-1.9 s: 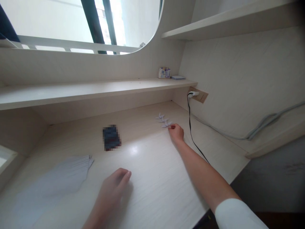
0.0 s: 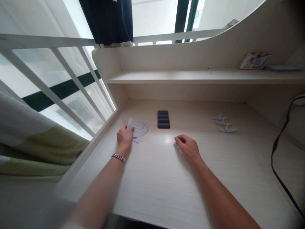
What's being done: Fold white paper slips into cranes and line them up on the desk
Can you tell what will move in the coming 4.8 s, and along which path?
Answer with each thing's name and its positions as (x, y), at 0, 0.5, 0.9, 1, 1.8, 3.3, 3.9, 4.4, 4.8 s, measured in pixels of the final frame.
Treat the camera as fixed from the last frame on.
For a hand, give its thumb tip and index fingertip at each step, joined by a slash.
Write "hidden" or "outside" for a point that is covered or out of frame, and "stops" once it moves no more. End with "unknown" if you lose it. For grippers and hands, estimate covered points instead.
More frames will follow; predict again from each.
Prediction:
white paper slip: (135, 128) (168, 134) (172, 137) (172, 138) stops
left hand: (134, 128)/(131, 127) (160, 134)/(161, 135) (161, 136)/(161, 136) (162, 137)/(161, 136) (162, 138)/(161, 137) (167, 151)/(171, 152) (165, 142)/(164, 139) stops
right hand: (177, 138)/(176, 140) (177, 135)/(175, 136) (179, 137)/(177, 139) (178, 138)/(177, 140) (178, 140)/(178, 141) (181, 152)/(176, 150) (178, 144)/(179, 142) (178, 144)/(182, 144) (178, 144)/(182, 145)

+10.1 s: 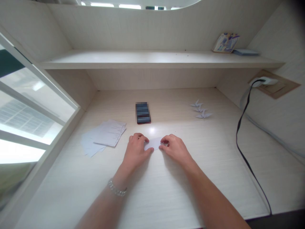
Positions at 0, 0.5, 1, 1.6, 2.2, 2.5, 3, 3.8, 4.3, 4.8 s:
white paper slip: (153, 144) (153, 145) (153, 146) (152, 145) (152, 146) (152, 145) (155, 147) (158, 150) (156, 151) (154, 147)
left hand: (152, 148)/(149, 142) (152, 152)/(148, 146) (151, 152)/(148, 145) (150, 152)/(149, 142) (152, 155)/(149, 141) (152, 153)/(148, 140) (154, 147)/(154, 149) (156, 147)/(156, 155) (152, 144)/(153, 151) (153, 145)/(154, 144)
right hand: (161, 146)/(161, 143) (161, 147)/(161, 142) (161, 147)/(160, 140) (161, 146)/(160, 141) (160, 143)/(161, 141) (161, 141)/(161, 142) (161, 138)/(163, 131) (162, 135)/(163, 132) (158, 139)/(157, 143) (155, 143)/(156, 147)

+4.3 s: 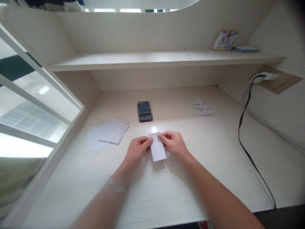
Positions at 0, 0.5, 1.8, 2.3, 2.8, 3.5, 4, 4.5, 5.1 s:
white paper slip: (158, 147) (156, 143) (155, 141) (156, 141) (156, 143) (152, 138) (154, 141) (157, 145) (158, 147)
left hand: (154, 140)/(155, 147) (154, 141)/(156, 140) (154, 140)/(155, 140) (154, 140)/(154, 142) (155, 141)/(154, 143) (150, 137)/(149, 141) (153, 140)/(151, 143) (155, 143)/(153, 147) (154, 140)/(153, 143)
right hand: (159, 135)/(159, 140) (157, 139)/(158, 143) (155, 144)/(156, 145) (155, 144)/(156, 145) (157, 140)/(160, 143) (154, 143)/(157, 146) (157, 139)/(160, 143) (159, 135)/(161, 138) (159, 135)/(159, 139)

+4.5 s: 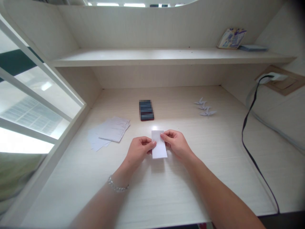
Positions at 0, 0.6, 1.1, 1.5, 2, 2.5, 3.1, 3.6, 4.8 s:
white paper slip: (159, 144) (160, 147) (156, 150) (157, 148) (151, 140) (156, 142) (161, 146) (158, 142) (156, 135)
left hand: (157, 142)/(155, 146) (155, 140)/(155, 142) (153, 139)/(152, 139) (153, 138)/(152, 139) (144, 131)/(142, 132) (151, 138)/(151, 140) (148, 145)/(150, 146) (152, 138)/(151, 138) (142, 130)/(143, 132)
right hand: (161, 135)/(163, 138) (161, 134)/(161, 138) (157, 144)/(157, 147) (161, 142)/(161, 145) (167, 139)/(166, 141) (162, 135)/(161, 138) (166, 134)/(166, 137) (165, 133)/(164, 136) (164, 132)/(164, 136)

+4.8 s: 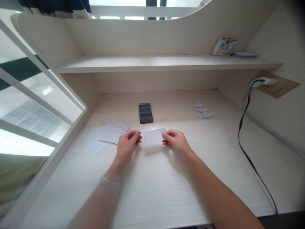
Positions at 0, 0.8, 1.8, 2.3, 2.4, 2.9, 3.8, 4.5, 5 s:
white paper slip: (154, 137) (152, 138) (148, 151) stops
left hand: (141, 132)/(142, 134) (147, 139)/(146, 139) (148, 144)/(151, 143) (149, 144)/(151, 142) (147, 143)/(151, 142) (152, 144)/(152, 143) stops
right hand: (162, 134)/(163, 138) (160, 137)/(159, 138) (158, 144)/(154, 142) (155, 145)/(153, 144) (155, 145)/(153, 144) (154, 145)/(152, 145) (154, 144)/(153, 142) (155, 146)/(155, 141) (155, 146)/(155, 143)

